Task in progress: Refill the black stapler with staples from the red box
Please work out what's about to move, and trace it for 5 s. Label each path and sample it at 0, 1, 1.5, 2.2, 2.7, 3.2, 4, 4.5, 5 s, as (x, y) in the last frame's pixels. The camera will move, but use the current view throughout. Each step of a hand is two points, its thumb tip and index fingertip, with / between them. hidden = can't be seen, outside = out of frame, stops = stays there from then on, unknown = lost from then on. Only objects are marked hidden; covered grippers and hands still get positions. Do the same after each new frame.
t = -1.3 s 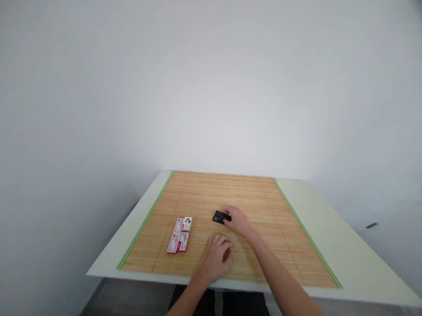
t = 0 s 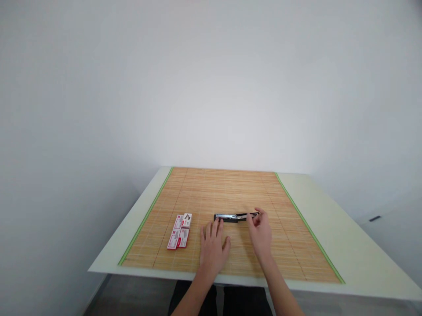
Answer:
red and white staple box: (183, 238) (234, 228) (233, 236) (231, 240) (234, 239) (224, 240) (229, 239) (230, 239) (233, 240)
left hand: (227, 238)/(225, 220) (225, 239)/(225, 222) (231, 248)/(231, 232) (232, 248)/(232, 236) (221, 246)/(221, 237) (219, 246)/(221, 237) (219, 247)/(220, 237) (219, 247)/(220, 237) (224, 247)/(225, 237)
right hand: (249, 215)/(253, 210) (228, 232)/(235, 219) (244, 235)/(242, 240) (241, 235)/(239, 244) (242, 246)/(238, 236) (227, 240)/(224, 239) (235, 237)/(235, 236) (236, 239)/(234, 237) (243, 245)/(239, 240)

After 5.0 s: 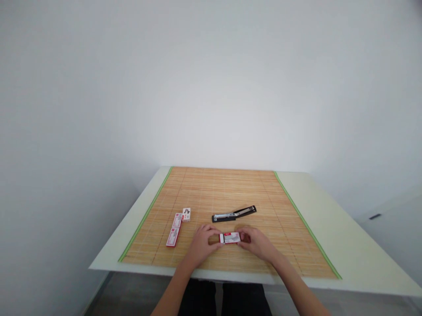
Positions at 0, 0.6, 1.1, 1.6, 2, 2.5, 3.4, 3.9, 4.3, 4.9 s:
black stapler: (234, 214) (235, 215) (239, 226) (239, 225) (238, 223) (240, 225) (224, 224) (244, 228) (245, 228) (235, 233)
red and white staple box: (231, 238) (229, 239) (229, 239) (229, 239) (229, 239) (229, 239) (229, 239) (229, 239) (222, 238) (227, 239)
strip of metal staples: (235, 236) (233, 235) (224, 225) (224, 225) (223, 225) hidden hidden hidden hidden hidden
left hand: (222, 244)/(223, 235) (218, 222)/(217, 213) (222, 231)/(221, 224) (222, 231)/(221, 224) (222, 231)/(220, 224) (220, 228)/(220, 223) (221, 230)/(220, 227) (222, 238)/(226, 221) (229, 250)/(226, 228) (231, 254)/(231, 234)
right hand: (241, 243)/(237, 238) (234, 241)/(231, 238) (229, 226)/(227, 224) (229, 227)/(228, 225) (229, 227)/(230, 228) (273, 226)/(271, 220) (225, 228)/(222, 222) (245, 225)/(245, 228) (246, 226)/(244, 228) (237, 232)/(234, 233)

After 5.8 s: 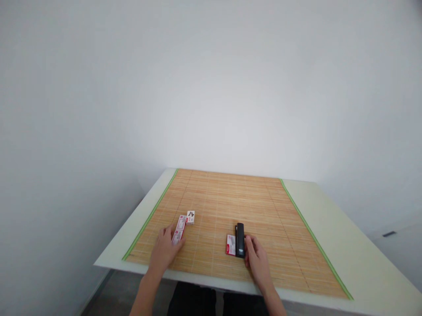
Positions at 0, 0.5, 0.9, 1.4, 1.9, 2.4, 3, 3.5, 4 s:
red-bordered staple box: (182, 223) (178, 218) (226, 239) (230, 243) (230, 244) (230, 244) hidden hidden hidden
red-bordered staple box: (177, 237) (177, 237) (177, 237) (177, 237) (177, 237) (177, 239) (229, 243) stops
small white staple box: (191, 217) (191, 217) (191, 217) (191, 217) (191, 217) (191, 217) (191, 217) (191, 217) (202, 218)
left hand: (182, 237)/(176, 224) (182, 219)/(176, 212) (232, 246)/(228, 232) (233, 258)/(231, 241) unknown
right hand: (249, 239)/(244, 238) (249, 240)/(244, 238) (244, 240)/(242, 238) (242, 241)/(240, 237) (243, 241)/(243, 234) (243, 242)/(244, 232) (239, 245)/(237, 237) (239, 244)/(238, 236) (238, 261)/(244, 241)

